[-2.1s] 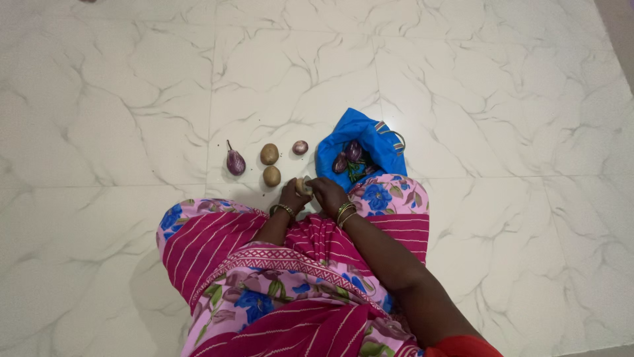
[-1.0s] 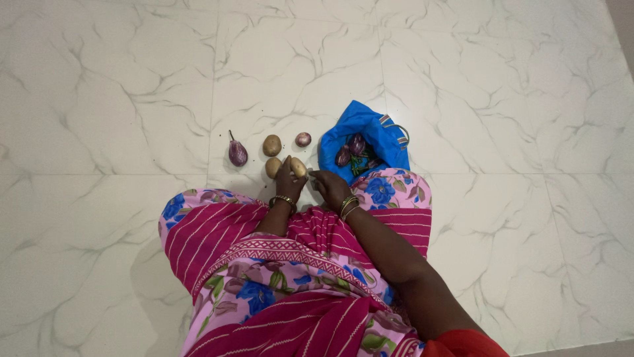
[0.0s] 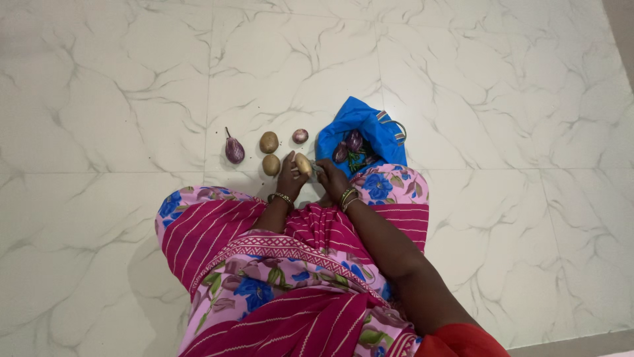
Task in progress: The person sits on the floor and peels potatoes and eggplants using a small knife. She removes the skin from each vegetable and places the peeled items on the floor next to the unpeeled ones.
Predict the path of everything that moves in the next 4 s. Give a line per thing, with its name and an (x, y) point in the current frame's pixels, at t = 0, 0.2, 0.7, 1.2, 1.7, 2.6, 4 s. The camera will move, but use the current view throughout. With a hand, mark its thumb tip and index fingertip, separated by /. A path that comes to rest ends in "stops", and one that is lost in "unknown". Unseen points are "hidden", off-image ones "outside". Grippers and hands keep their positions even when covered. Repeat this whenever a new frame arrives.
pale oval potato: (303, 165) (299, 162) (311, 174) (305, 165) (308, 177) (305, 178) (312, 178)
left hand: (309, 175)/(292, 152) (307, 173)/(291, 153) (315, 184)/(307, 160) (310, 173)/(297, 152) (313, 184)/(304, 160) (314, 184)/(303, 162) (315, 187)/(307, 165)

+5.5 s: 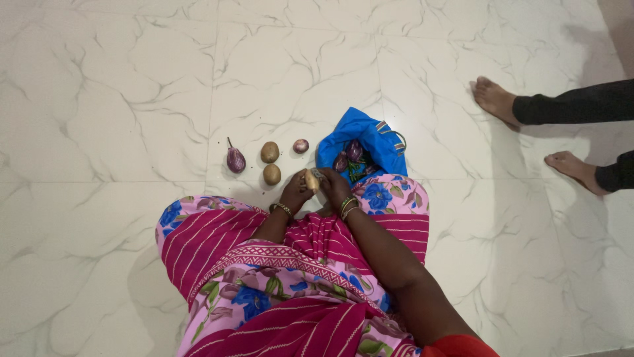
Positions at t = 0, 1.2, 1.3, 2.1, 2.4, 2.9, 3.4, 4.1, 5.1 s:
pale oval potato: (311, 180) (313, 185) (312, 181) (304, 182) (310, 181) (298, 170) (304, 183) (308, 173) (309, 182)
left hand: (315, 192)/(306, 170) (316, 195)/(308, 173) (315, 191)/(307, 170) (311, 188)/(302, 167) (313, 189)/(305, 170) (303, 179)/(294, 165) (312, 194)/(304, 172) (308, 181)/(300, 164) (314, 191)/(307, 174)
right hand: (321, 182)/(317, 171) (322, 181)/(315, 170) (322, 181)/(317, 171) (318, 188)/(306, 177) (319, 182)/(315, 171) (317, 185)/(312, 173) (316, 189)/(304, 179) (321, 178)/(317, 167) (321, 182)/(315, 171)

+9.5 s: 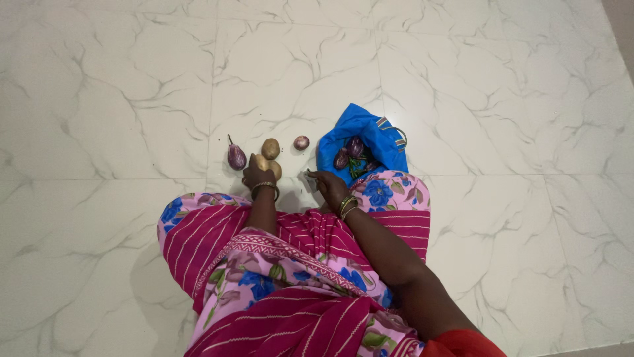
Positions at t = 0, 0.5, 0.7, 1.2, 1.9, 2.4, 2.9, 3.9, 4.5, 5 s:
small grey scraping tool: (310, 178) (312, 180) (313, 180) (312, 181) (311, 181) (311, 182) (309, 184) (369, 136) (356, 137) (352, 134)
round brown potato: (274, 170) (275, 170) (276, 169) (280, 169) (288, 168) stops
left hand: (269, 171)/(251, 154) (270, 169)/(250, 155) (281, 171)/(254, 155) (287, 178)/(260, 157) (300, 176)/(273, 146) (302, 166)/(272, 139) (287, 152)/(282, 148) (284, 177)/(258, 154) (290, 179)/(272, 155) (301, 182)/(292, 166)
right hand: (319, 184)/(310, 174) (321, 185)/(312, 175) (321, 185)/(313, 175) (321, 185)/(312, 176) (319, 186)/(310, 177) (320, 187)/(309, 177) (319, 189)/(308, 178) (375, 134)/(373, 128) (343, 149)/(349, 136) (349, 138)/(354, 128)

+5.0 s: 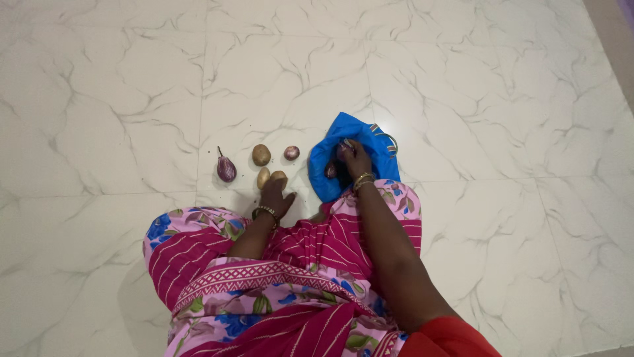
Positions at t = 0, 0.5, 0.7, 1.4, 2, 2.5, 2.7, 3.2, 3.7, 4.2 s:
small grey scraping tool: (346, 145) (304, 174) (310, 178) (316, 182) (316, 178) (318, 184) (322, 181) (315, 178) (299, 187) (316, 180)
striped purple eggplant: (343, 153) (300, 190) (295, 191) (299, 182) stops
left hand: (296, 194)/(286, 178) (308, 190)/(304, 169) (310, 202)/(306, 179) (308, 194)/(300, 169) (306, 189)/(293, 165) (299, 183)/(295, 166) (300, 184)/(294, 168) (309, 198)/(299, 171) (308, 200)/(299, 171) (307, 195)/(296, 166)
right hand: (343, 149)/(347, 139) (300, 201)/(318, 164) (314, 185)/(325, 157) (314, 187)/(319, 177) (320, 184)/(316, 171) (324, 179)/(320, 176) (329, 176)/(325, 172) (320, 185)/(315, 171) (308, 195)/(299, 184) (319, 184)/(313, 175)

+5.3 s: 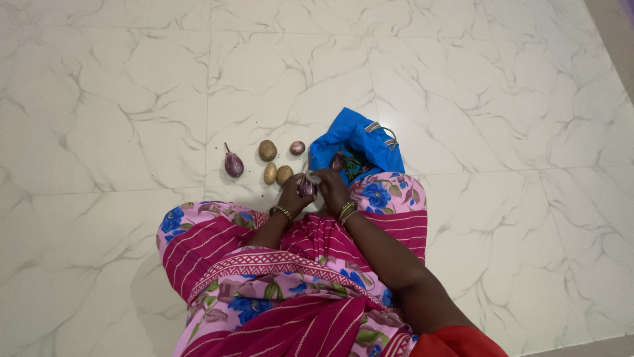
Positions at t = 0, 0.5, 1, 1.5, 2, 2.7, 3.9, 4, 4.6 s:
striped purple eggplant: (306, 185) (307, 178) (306, 185) (300, 178) (310, 183) (294, 171) (303, 173) (301, 171) (309, 185)
left hand: (315, 198)/(303, 173) (314, 191)/(301, 166) (316, 198)/(301, 176) (308, 193)/(298, 174) (318, 193)/(306, 171) (303, 177)/(289, 165) (306, 180)/(297, 165) (303, 178)/(294, 165) (310, 187)/(313, 180)
right hand: (319, 182)/(313, 173) (322, 182)/(319, 174) (321, 186)/(317, 175) (313, 194)/(301, 184) (328, 180)/(322, 169) (315, 188)/(312, 177) (323, 181)/(321, 172) stops

